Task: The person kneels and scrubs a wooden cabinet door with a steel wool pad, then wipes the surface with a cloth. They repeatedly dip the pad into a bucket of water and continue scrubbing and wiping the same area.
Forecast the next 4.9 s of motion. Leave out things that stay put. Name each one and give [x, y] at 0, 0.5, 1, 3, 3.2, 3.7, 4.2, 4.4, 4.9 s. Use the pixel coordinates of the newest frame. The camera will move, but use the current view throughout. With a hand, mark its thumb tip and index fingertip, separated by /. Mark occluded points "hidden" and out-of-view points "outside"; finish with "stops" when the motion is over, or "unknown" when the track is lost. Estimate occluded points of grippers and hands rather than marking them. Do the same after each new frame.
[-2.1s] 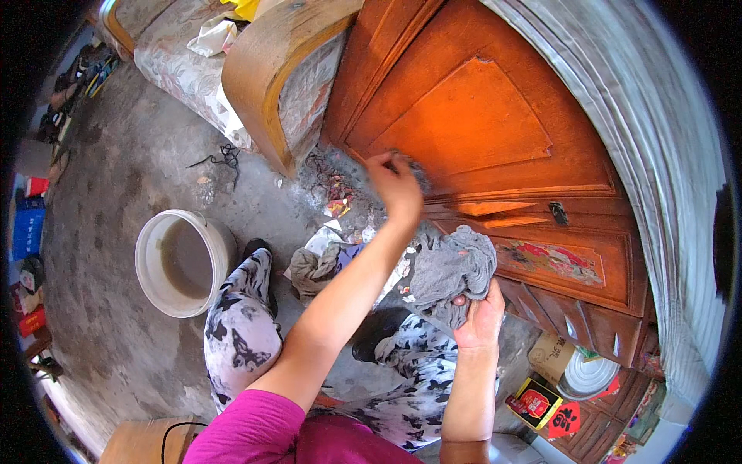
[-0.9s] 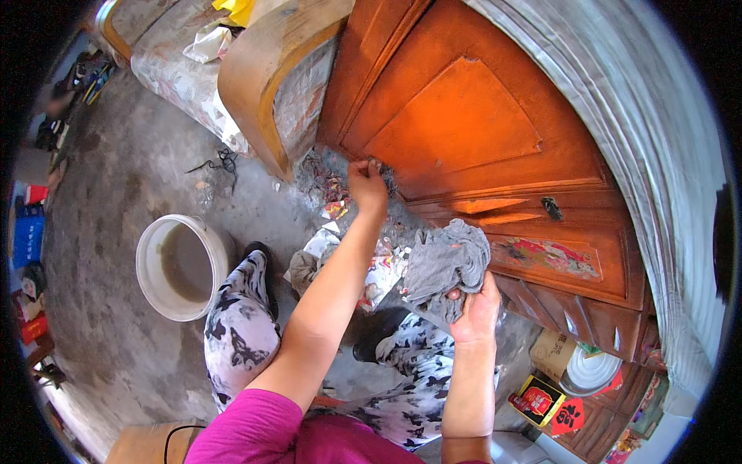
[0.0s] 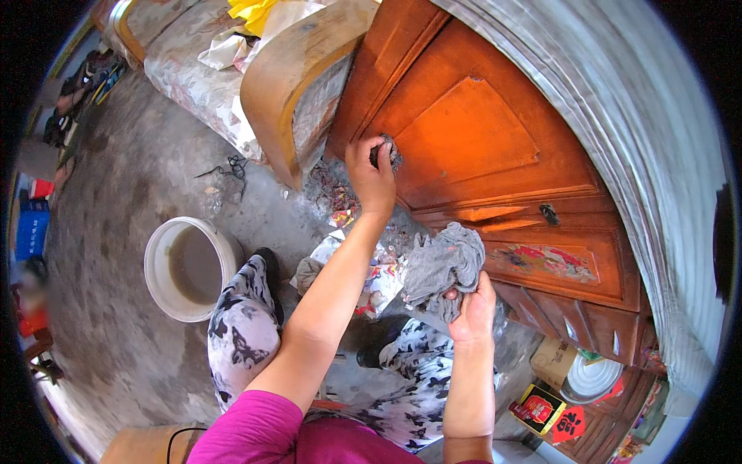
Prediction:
steel wool pad: [387, 154] [437, 105] [491, 151] [394, 219] [391, 209] [182, 262] [190, 272] [206, 296] [196, 290]
gray wiping cloth: [444, 268] [447, 273] [456, 273] [483, 286] [482, 281] [472, 278] [448, 265] [453, 272] [446, 270]
left hand: [387, 146]/[381, 143] [434, 99]/[431, 92] [495, 150]/[492, 147] [390, 209]/[391, 205] [394, 198]/[397, 195] [187, 245]/[187, 244] [194, 273]/[196, 269] [216, 294]/[216, 286] [197, 301]/[200, 281]
right hand: [471, 266]/[453, 251] [474, 269]/[457, 259] [477, 267]/[463, 257] [508, 285]/[497, 271] [510, 281]/[500, 268] [501, 276]/[489, 263] [480, 266]/[464, 256] [483, 269]/[469, 262] [478, 267]/[464, 249]

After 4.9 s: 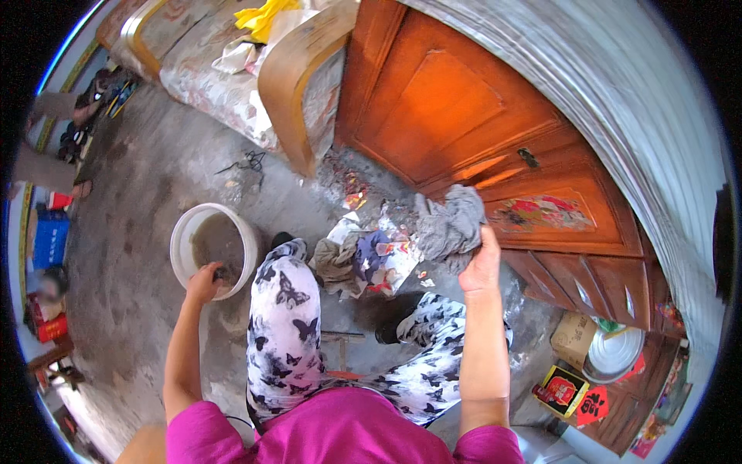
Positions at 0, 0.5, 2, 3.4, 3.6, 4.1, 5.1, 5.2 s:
gray wiping cloth: [450, 226] [529, 153] [433, 162] [394, 37] [394, 55] [366, 155] [355, 167] [354, 168]
left hand: [223, 285]/[225, 266] [233, 270]/[224, 262] [234, 268]/[226, 260] [234, 273]/[228, 263] stops
right hand: [479, 221]/[465, 206] [520, 141]/[548, 137] [416, 183]/[400, 169] [372, 69]/[357, 36] [378, 81]/[366, 49] [361, 177]/[353, 171] [355, 175]/[351, 167] [355, 184]/[350, 177]

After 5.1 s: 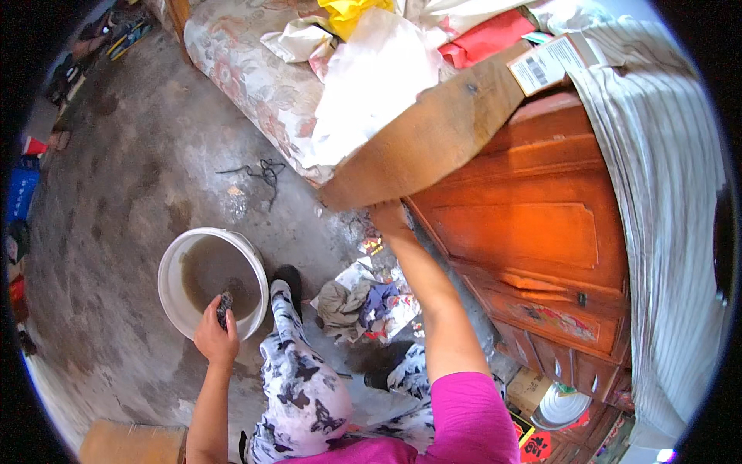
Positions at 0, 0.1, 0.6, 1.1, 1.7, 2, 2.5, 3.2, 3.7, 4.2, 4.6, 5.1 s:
steel wool pad: [224, 307] [223, 306] [215, 308] [195, 298] [348, 358] hidden hidden hidden hidden [360, 342] [372, 359] [375, 359]
gray wiping cloth: [383, 210] [381, 211] [418, 213] [437, 225] [444, 231] [420, 207] [422, 236] [429, 263] [414, 242] [398, 218] [369, 206] [379, 202]
left hand: [228, 312]/[219, 297] [228, 311]/[216, 293] [209, 317]/[210, 300] [187, 307]/[200, 296] [376, 372]/[371, 361] [429, 380]/[441, 368] [412, 367]/[412, 355] [407, 353]/[408, 335] [395, 350]/[391, 331] [393, 363]/[389, 347] [398, 388]/[395, 361] [398, 388]/[394, 360]
right hand: [377, 215]/[374, 204] [379, 229]/[375, 219] [413, 234]/[410, 225] [443, 249]/[440, 239] [453, 253]/[450, 240] [433, 228]/[427, 211] [421, 253]/[415, 241] [441, 264]/[438, 256] [393, 188]/[386, 179] [409, 208]/[404, 199] [378, 179]/[368, 179] [376, 172]/[362, 163]

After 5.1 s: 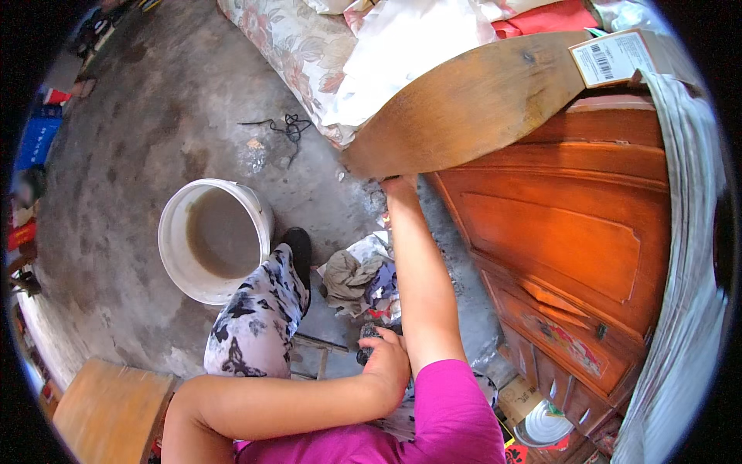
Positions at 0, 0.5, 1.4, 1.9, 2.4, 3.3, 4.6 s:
steel wool pad: [368, 341] [380, 332] hidden hidden hidden hidden hidden
gray wiping cloth: [407, 175] [420, 172] [544, 141] [608, 154] [459, 159] [454, 188] [466, 247]
left hand: [385, 377]/[388, 347] [391, 367]/[399, 343] [393, 364]/[405, 334] [397, 353]/[405, 335] [383, 363]/[400, 336] [395, 358]/[398, 337] [401, 359]/[403, 337]
right hand: [408, 143]/[394, 131] [422, 150]/[426, 141] [548, 125]/[564, 114] [587, 152]/[614, 149] [446, 172]/[459, 155] [422, 185]/[423, 170] [447, 249]/[444, 237]

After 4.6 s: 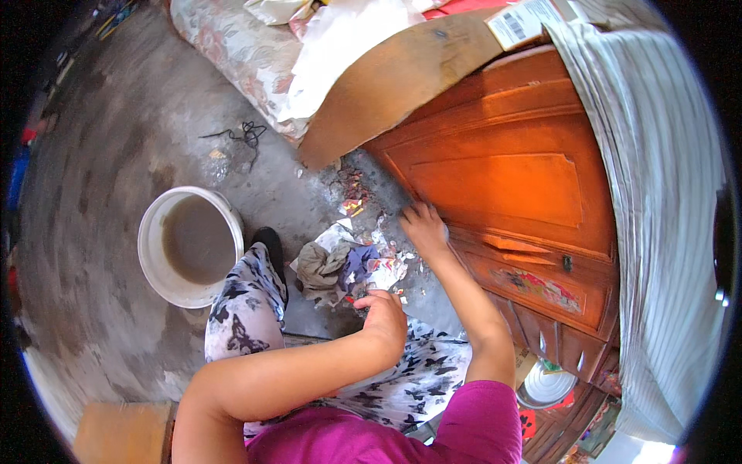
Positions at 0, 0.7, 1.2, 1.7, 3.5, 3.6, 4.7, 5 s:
steel wool pad: hidden hidden [393, 218] [384, 173] [384, 195] [376, 172] [403, 216] [436, 216]
gray wiping cloth: [427, 220] [440, 234] [470, 268] [466, 296] [459, 294] stops
left hand: [386, 331]/[384, 311] [391, 316]/[397, 305] [400, 216]/[396, 214] [387, 172]/[380, 163] [395, 192]/[391, 187] [389, 179]/[384, 174] [415, 219]/[413, 212] [438, 220]/[436, 213]
right hand: [409, 226]/[405, 215] [426, 253]/[422, 241] [473, 290]/[481, 269] [477, 310]/[482, 288] [466, 308]/[471, 286] [466, 309]/[471, 286] [469, 311]/[473, 288] [461, 309]/[466, 287]

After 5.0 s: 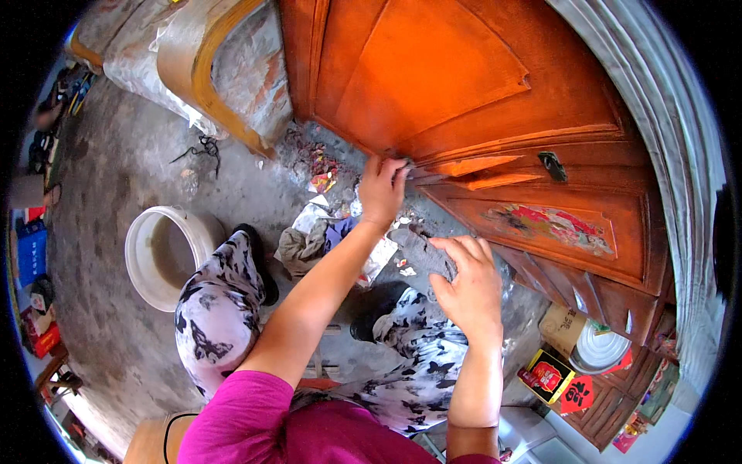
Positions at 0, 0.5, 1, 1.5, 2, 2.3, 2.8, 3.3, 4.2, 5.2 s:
steel wool pad: [400, 167] [372, 170] [368, 171] [370, 169] [434, 140] [380, 160] [458, 134] [409, 170] [392, 162] [424, 157]
left hand: [405, 171]/[399, 164] [374, 173]/[369, 168] [374, 168]/[368, 165] [379, 158]/[371, 161] [431, 147]/[427, 141] [387, 153]/[381, 154] [461, 143]/[461, 137] [399, 149]/[399, 155] [394, 155]/[388, 155] [426, 157]/[420, 154]

